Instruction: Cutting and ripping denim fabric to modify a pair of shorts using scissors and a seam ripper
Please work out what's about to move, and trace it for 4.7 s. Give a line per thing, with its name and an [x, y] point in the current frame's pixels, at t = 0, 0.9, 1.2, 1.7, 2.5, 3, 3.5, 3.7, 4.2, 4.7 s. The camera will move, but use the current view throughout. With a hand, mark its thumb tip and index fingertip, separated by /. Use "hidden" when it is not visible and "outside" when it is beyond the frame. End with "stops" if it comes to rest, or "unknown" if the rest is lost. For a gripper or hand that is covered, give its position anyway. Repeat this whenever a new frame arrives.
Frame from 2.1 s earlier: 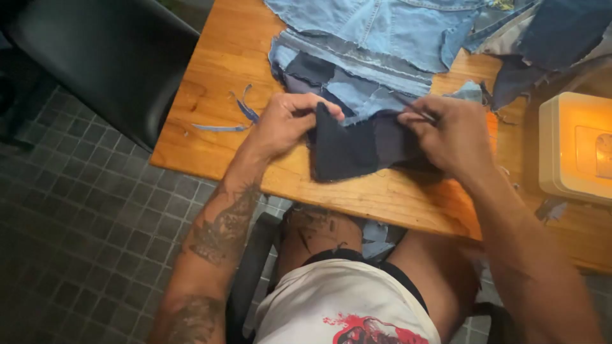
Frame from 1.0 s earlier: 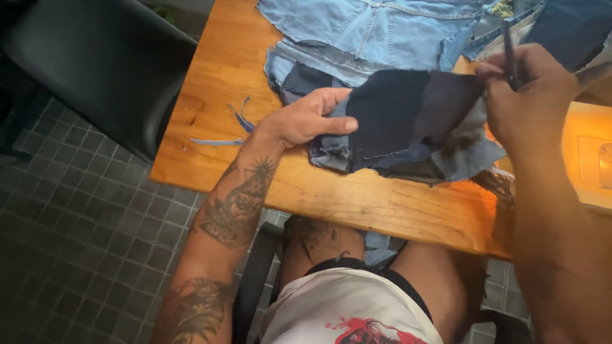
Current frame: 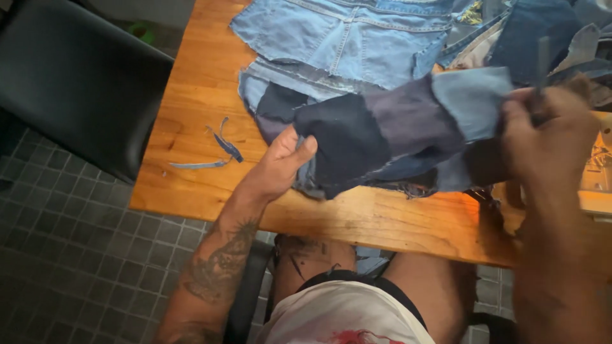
patchwork denim panel: [397, 134] [378, 119] [352, 129] [363, 113] [362, 130] [384, 128] [381, 130] [373, 127] [319, 112] [361, 122]
blue-handled scissors: [540, 84] [489, 50] [441, 91] [342, 175] [401, 198] [419, 210] stops
purple-handled thread snips: hidden [468, 173] [468, 173] [468, 173] [468, 173] [468, 173] hidden hidden hidden [391, 182]
left hand: [315, 139]/[333, 122] [311, 157]/[317, 137] [311, 134]/[315, 122] [335, 143]/[324, 111] [315, 129]/[301, 114] [351, 148]/[345, 136] [351, 145]/[348, 127] [345, 135]/[343, 122] [301, 115]/[287, 104] [367, 147]/[364, 148]
right hand: [514, 101]/[512, 100] [478, 54]/[478, 47] [428, 97]/[415, 107] [346, 147]/[344, 140] [418, 206]/[414, 189] [474, 189]/[470, 184] [464, 194]/[466, 159] [449, 190]/[473, 161] [489, 217]/[506, 227] [384, 198]/[397, 190]

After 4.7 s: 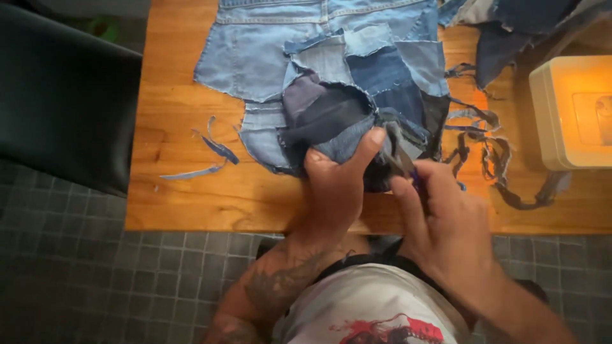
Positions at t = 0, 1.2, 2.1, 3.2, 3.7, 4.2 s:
patchwork denim panel: [363, 100] [374, 105] [374, 109] [379, 113] [375, 108] [375, 111]
purple-handled thread snips: [405, 166] [403, 151] [431, 136] [411, 165] stops
left hand: [375, 131]/[371, 131] [389, 136]/[381, 137] [394, 143]/[386, 137] [395, 146]/[382, 161] [390, 147]/[362, 142] [390, 147]/[370, 143]
right hand: [400, 186]/[412, 173] [396, 161]/[411, 168] [409, 138]/[410, 139] [406, 174]/[415, 173] [407, 171]/[413, 181] [405, 170]/[412, 182]

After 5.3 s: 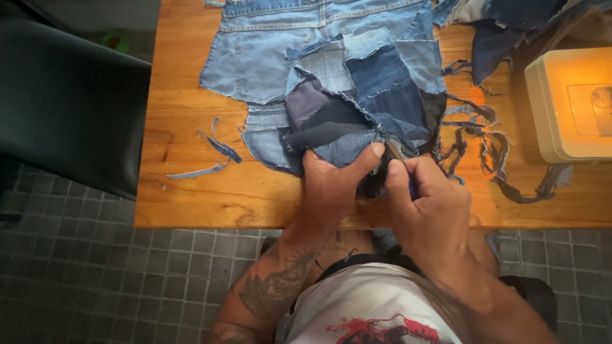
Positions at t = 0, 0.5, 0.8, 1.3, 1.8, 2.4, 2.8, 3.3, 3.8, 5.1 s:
purple-handled thread snips: [402, 162] [398, 163] [400, 161] [409, 143] [417, 137] [397, 172] [398, 168] stops
left hand: [387, 153]/[354, 133] [394, 149]/[348, 133] [391, 147]/[349, 134] [395, 144]/[353, 135] [393, 143]/[370, 136] [376, 146]/[369, 152] [379, 148]/[369, 153] [395, 148]/[354, 139] [388, 154]/[351, 142] [392, 154]/[360, 136]
right hand: [395, 164]/[396, 179] [390, 162]/[396, 177] [394, 162]/[396, 174] [390, 148]/[396, 139] [405, 138]/[400, 141] [390, 184]/[405, 177] [395, 177]/[404, 173] [394, 165]/[400, 175] [391, 168]/[402, 174] [393, 170]/[400, 175]

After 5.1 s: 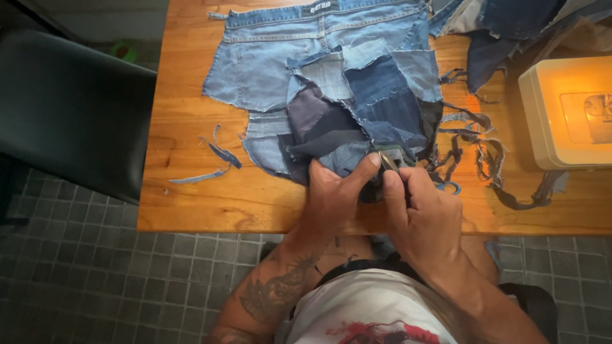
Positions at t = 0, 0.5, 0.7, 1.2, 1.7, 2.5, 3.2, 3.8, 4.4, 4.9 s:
purple-handled thread snips: [393, 170] [411, 160] [406, 154] [407, 128] [402, 172] hidden hidden hidden [428, 178] [418, 139]
left hand: [388, 159]/[358, 143] [395, 153]/[360, 141] [398, 153]/[361, 144] [401, 144]/[385, 143] [369, 146]/[366, 141] [374, 146]/[370, 146] [378, 140]/[369, 153] [380, 146]/[375, 158] [378, 151]/[375, 160] [407, 162]/[387, 155]
right hand: [389, 175]/[396, 181] [388, 159]/[403, 159] [389, 158]/[393, 144] [392, 142]/[395, 151] [395, 186]/[404, 180] [404, 158]/[392, 183] [410, 160]/[408, 192] [406, 173]/[405, 201] [401, 179]/[413, 183] [398, 148]/[403, 159]

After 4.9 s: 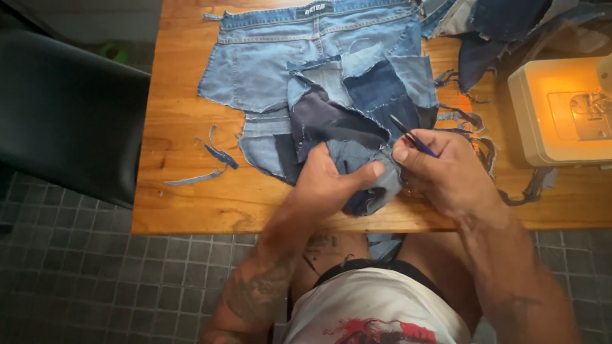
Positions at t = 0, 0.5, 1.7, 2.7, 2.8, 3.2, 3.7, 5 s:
patchwork denim panel: [360, 126] [363, 123] [371, 122] [373, 128] [376, 127] [377, 129] [369, 130] [365, 130]
purple-handled thread snips: [413, 139] [402, 155] [420, 172] [436, 153] [437, 151] [418, 172] [409, 169] [416, 119]
left hand: [403, 161]/[382, 154] [388, 142]/[371, 139] [374, 143]/[361, 133] [367, 131]/[351, 130] [363, 131]/[347, 127] [386, 151]/[364, 130] [374, 151]/[356, 139] [403, 159]/[374, 143]
right hand: [393, 148]/[398, 158] [385, 161]/[389, 160] [403, 179]/[405, 167] [422, 158]/[418, 163] [420, 156]/[422, 169] [396, 171]/[413, 158] [403, 175]/[408, 166] [401, 128]/[417, 148]

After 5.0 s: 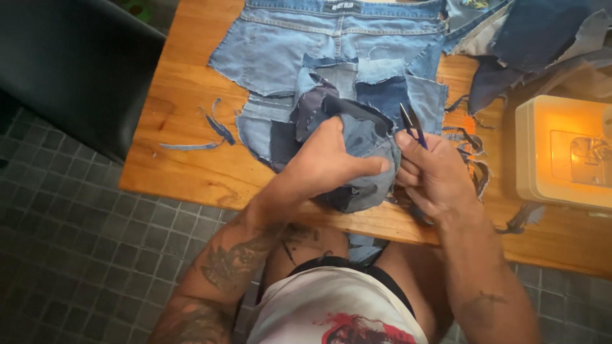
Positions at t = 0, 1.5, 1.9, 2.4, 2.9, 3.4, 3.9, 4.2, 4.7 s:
purple-handled thread snips: [414, 127] [415, 174] [426, 172] [430, 168] [428, 163] [399, 187] [406, 182] stops
left hand: [394, 164]/[370, 144] [372, 136]/[362, 140] [387, 169]/[361, 158] [386, 165]/[367, 161] [398, 156]/[384, 153] [394, 154]/[385, 150] [389, 151]/[377, 149] [390, 151]/[376, 150] [388, 151]/[372, 153]
right hand: [398, 134]/[410, 156] [396, 172]/[399, 167] [410, 164]/[405, 162] [411, 163]/[408, 161] [407, 155]/[413, 151] [392, 190]/[402, 189] [399, 183]/[409, 182] stops

